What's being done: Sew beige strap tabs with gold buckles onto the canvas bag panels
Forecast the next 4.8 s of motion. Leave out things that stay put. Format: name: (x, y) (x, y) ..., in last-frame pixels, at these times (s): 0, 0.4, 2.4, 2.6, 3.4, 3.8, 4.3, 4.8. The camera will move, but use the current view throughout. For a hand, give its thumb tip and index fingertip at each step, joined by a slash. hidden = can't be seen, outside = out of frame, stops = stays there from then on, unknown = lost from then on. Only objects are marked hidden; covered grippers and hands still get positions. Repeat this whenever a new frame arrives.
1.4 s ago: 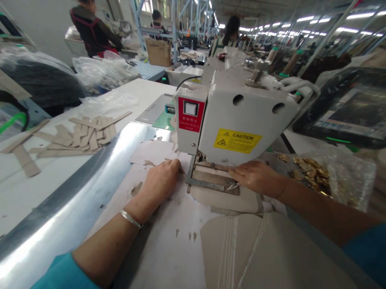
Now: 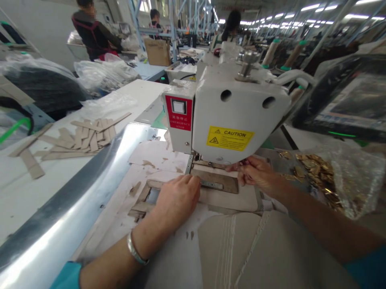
pink-handled thread snips: (243, 163) hidden (237, 172) (257, 180) (288, 174) (330, 152) (319, 137) (318, 137)
left hand: (196, 185)/(196, 188) (204, 192)/(208, 191) (250, 209)/(246, 210) (225, 207)/(212, 207) (192, 169)/(199, 166) (190, 168)/(197, 166) (189, 171)/(194, 171) (191, 171)/(193, 172)

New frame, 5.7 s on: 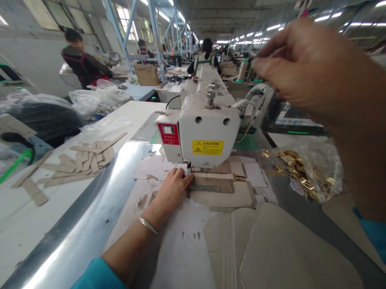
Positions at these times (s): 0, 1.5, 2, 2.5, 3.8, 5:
left hand: (186, 182)/(192, 176) (181, 183)/(192, 173) (177, 183)/(192, 173) (181, 185)/(193, 174) (168, 181)/(179, 169) (194, 199)/(191, 205)
right hand: (266, 56)/(261, 59) (237, 183)/(226, 179) (241, 183)/(229, 180) (243, 183)/(230, 180) (228, 178)/(214, 174) (252, 178)/(246, 176)

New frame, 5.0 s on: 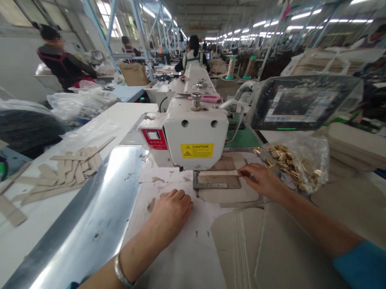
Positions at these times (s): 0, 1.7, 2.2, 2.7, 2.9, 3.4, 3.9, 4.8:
pink-handled thread snips: (203, 98) (203, 98) (203, 98) (205, 93) (219, 86) (307, 215) (281, 248) outside
beige canvas bag panel: (228, 185) outside (314, 264) (312, 276) (312, 276) (312, 276) (312, 276) outside
beige strap tab with gold buckle: (222, 173) (364, 217) (292, 244) (287, 241) (287, 241) (287, 241) (287, 241) (351, 284)
left hand: (188, 203)/(186, 209) (289, 227)/(286, 200) (250, 239)/(248, 241) (250, 240)/(250, 243) (249, 234)/(251, 239) (256, 242)/(252, 245) (254, 235)/(254, 239) (304, 254)/(301, 222)

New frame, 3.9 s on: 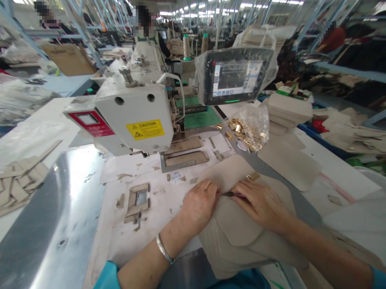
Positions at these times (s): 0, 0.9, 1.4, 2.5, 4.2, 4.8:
pink-handled thread snips: (235, 194) (321, 176) hidden (133, 73) stops
beige canvas bag panel: (234, 197) (289, 205) hidden hidden hidden hidden
beige strap tab with gold buckle: (236, 187) (267, 196) hidden hidden hidden hidden
beige canvas bag panel: hidden hidden hidden hidden (287, 138) (246, 140)
stack of beige canvas panels: (242, 229) (242, 229) (244, 219) (235, 216) (210, 237) (207, 232)
left hand: (216, 191)/(216, 194) (239, 188)/(239, 168) (278, 250)/(276, 221) (256, 239)/(252, 219) (212, 229)/(202, 192) (225, 181)/(225, 173)
right hand: (235, 197)/(236, 198) (300, 176)/(301, 177) unknown

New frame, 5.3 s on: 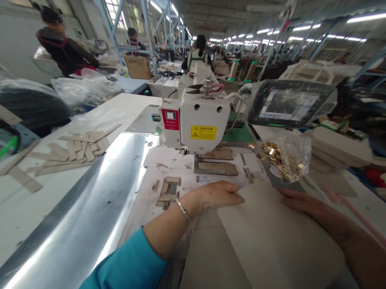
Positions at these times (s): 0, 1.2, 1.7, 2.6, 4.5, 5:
beige canvas bag panel: (279, 237) hidden (225, 171) stops
left hand: (243, 201)/(243, 205) (226, 211)/(214, 190) (225, 208)/(217, 190) (223, 204)/(218, 191) (97, 181)/(103, 179) (86, 164)/(88, 168)

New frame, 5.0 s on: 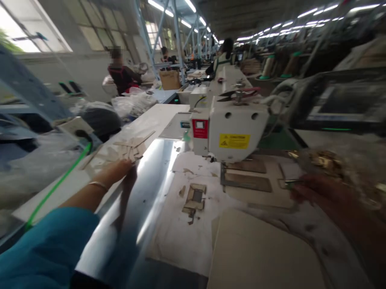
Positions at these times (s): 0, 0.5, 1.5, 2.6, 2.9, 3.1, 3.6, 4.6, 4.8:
beige strap tab: hidden hidden (264, 190) (256, 174) (253, 173) (254, 174) (258, 174) (259, 174) hidden
gold metal buckle: (286, 184) (275, 186) (274, 189) hidden hidden hidden hidden (273, 176) hidden
right hand: (294, 188)/(294, 188) (280, 188)/(278, 184) (277, 196)/(269, 180) (259, 171)/(269, 177) (260, 171)/(269, 176) (265, 173)/(273, 173) (260, 176)/(271, 179) (265, 173)/(273, 172) unknown

